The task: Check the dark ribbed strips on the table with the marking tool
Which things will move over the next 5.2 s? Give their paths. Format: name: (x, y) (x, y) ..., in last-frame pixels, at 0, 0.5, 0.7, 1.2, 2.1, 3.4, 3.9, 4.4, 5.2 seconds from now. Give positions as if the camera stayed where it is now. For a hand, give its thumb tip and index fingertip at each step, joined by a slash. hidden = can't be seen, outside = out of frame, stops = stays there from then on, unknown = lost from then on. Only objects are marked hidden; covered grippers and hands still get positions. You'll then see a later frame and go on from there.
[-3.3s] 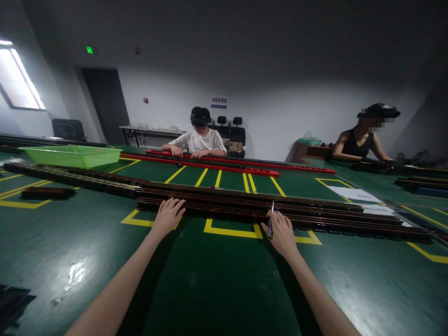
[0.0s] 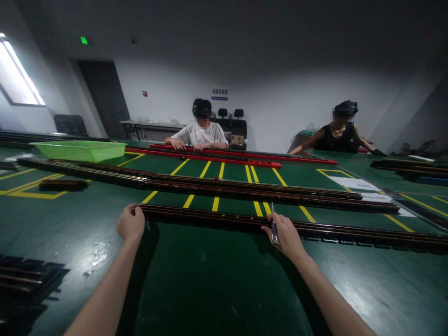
slim pen-like marking tool: (274, 228) (282, 226) (282, 226) (217, 239) (181, 212) (183, 208) (184, 207) (187, 210) (198, 210)
long dark ribbed strip: (293, 228) (288, 226) (283, 225) (254, 224) (230, 222) (232, 220) (231, 218) (235, 221) (237, 221)
left hand: (138, 209)/(137, 205) (150, 206)/(151, 207) (155, 206)/(158, 207) (154, 206)/(159, 209) (150, 207)/(159, 209) (151, 207)/(160, 209) (150, 207)/(159, 209) (151, 208)/(159, 209) (152, 207)/(158, 204)
right hand: (263, 225)/(267, 223) (266, 226)/(273, 219) (269, 227)/(273, 217) (200, 229)/(200, 238) (161, 210)/(166, 213) (165, 206)/(169, 212) (166, 207)/(170, 212) (170, 209)/(174, 213) (179, 207)/(182, 213)

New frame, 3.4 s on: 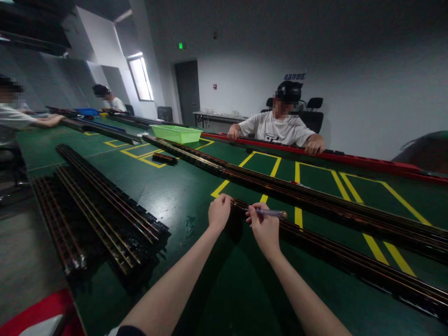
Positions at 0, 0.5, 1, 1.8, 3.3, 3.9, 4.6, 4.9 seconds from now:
slim pen-like marking tool: (267, 213) (269, 212) (274, 218) (288, 222) (291, 223) (289, 224) (293, 223) (295, 229)
long dark ribbed strip: (333, 252) (333, 250) (338, 255) (343, 258) (355, 264) (351, 261) (355, 262) (354, 264)
left hand: (226, 198)/(233, 202) (226, 197)/(233, 202) (226, 198)/(233, 202) (228, 198)/(233, 196) (236, 209)/(244, 201) (232, 207)/(237, 195) (247, 213)/(253, 202) (248, 213)/(252, 204)
right hand: (249, 205)/(249, 211) (249, 205)/(250, 211) (255, 209)/(255, 215) (266, 211)/(264, 218) (269, 215)/(267, 220) (268, 215)/(266, 219) (270, 215)/(270, 221) (272, 218)/(271, 222)

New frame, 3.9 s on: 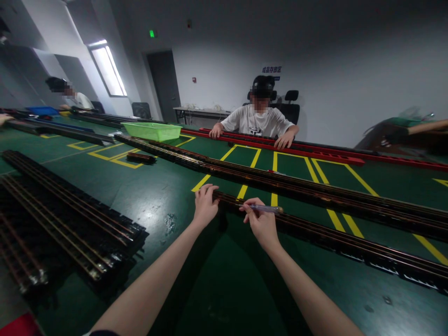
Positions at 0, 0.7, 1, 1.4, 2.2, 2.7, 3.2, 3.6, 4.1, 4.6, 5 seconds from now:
slim pen-like marking tool: (263, 208) (267, 207) (268, 212) (275, 212) stops
long dark ribbed strip: (316, 233) (319, 234) (318, 235) (317, 235) (316, 234) (316, 233) (316, 233) (316, 233) (314, 232) (308, 231) (308, 231)
left hand: (214, 200)/(218, 188) (227, 203)/(233, 192) (228, 204)/(233, 195) (228, 204)/(233, 196) (227, 204)/(233, 195) (227, 204)/(233, 196) (227, 206)/(233, 195) (227, 205)/(233, 195) (223, 203)/(230, 193) (216, 202)/(228, 193) (226, 210)/(234, 194)
right hand: (243, 202)/(243, 207) (246, 202)/(247, 208) (247, 205)/(248, 209) (251, 206)/(251, 210) stops

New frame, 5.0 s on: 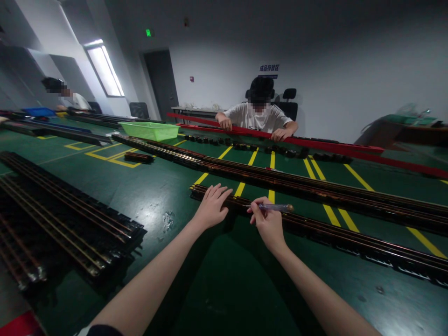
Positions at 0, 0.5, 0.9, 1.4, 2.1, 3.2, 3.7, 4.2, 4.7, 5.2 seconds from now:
slim pen-like marking tool: (272, 207) (273, 208) (280, 207) (279, 208) (292, 219) (297, 217) (303, 216) (302, 216) (299, 217) (295, 217)
long dark ribbed strip: (304, 226) (303, 226) (303, 226) (304, 227) (307, 227) (311, 230) (311, 229) (312, 230) (311, 230) (307, 230)
right hand: (250, 202)/(251, 208) (249, 203)/(250, 208) (256, 200)/(256, 207) (255, 201)/(255, 208) (268, 210)/(265, 215) (270, 209)/(269, 215) (277, 207)/(275, 214) (275, 208)/(275, 214) (273, 209)/(271, 215) (270, 210)/(268, 214)

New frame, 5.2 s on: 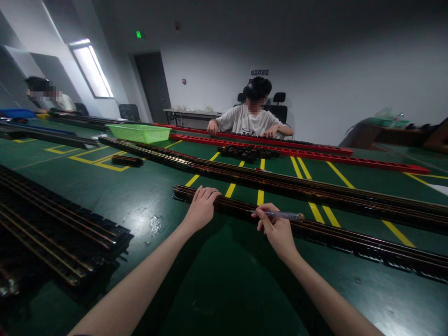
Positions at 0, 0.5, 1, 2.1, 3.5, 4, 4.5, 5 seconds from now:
slim pen-like marking tool: (281, 215) (282, 215) (282, 215) (286, 213) (282, 215) (285, 214) (286, 214) (293, 215)
long dark ribbed strip: (293, 227) (290, 225) (289, 225) (289, 225) (283, 224) stops
left hand: (209, 203)/(222, 195) (205, 202)/(219, 194) (217, 205)/(223, 196) (215, 204)/(222, 197) (206, 203)/(219, 193) (210, 204)/(222, 193) (218, 205)/(224, 195) (218, 206)/(224, 196)
right hand: (257, 209)/(255, 213) (258, 208)/(256, 212) (259, 208)/(258, 215) (261, 207)/(260, 213) (259, 208)/(256, 213) (261, 207)/(261, 214) (260, 208)/(260, 214) (266, 207)/(265, 214)

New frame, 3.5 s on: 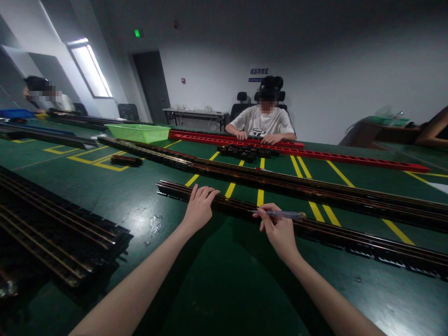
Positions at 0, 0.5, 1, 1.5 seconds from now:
slim pen-like marking tool: (282, 215) (286, 214) (286, 213) (293, 214)
left hand: (206, 202)/(219, 193) (210, 203)/(222, 193) (218, 205)/(224, 195) (218, 206)/(224, 196)
right hand: (259, 208)/(257, 213) (262, 207)/(261, 214) (261, 207)/(260, 214) (266, 207)/(266, 214)

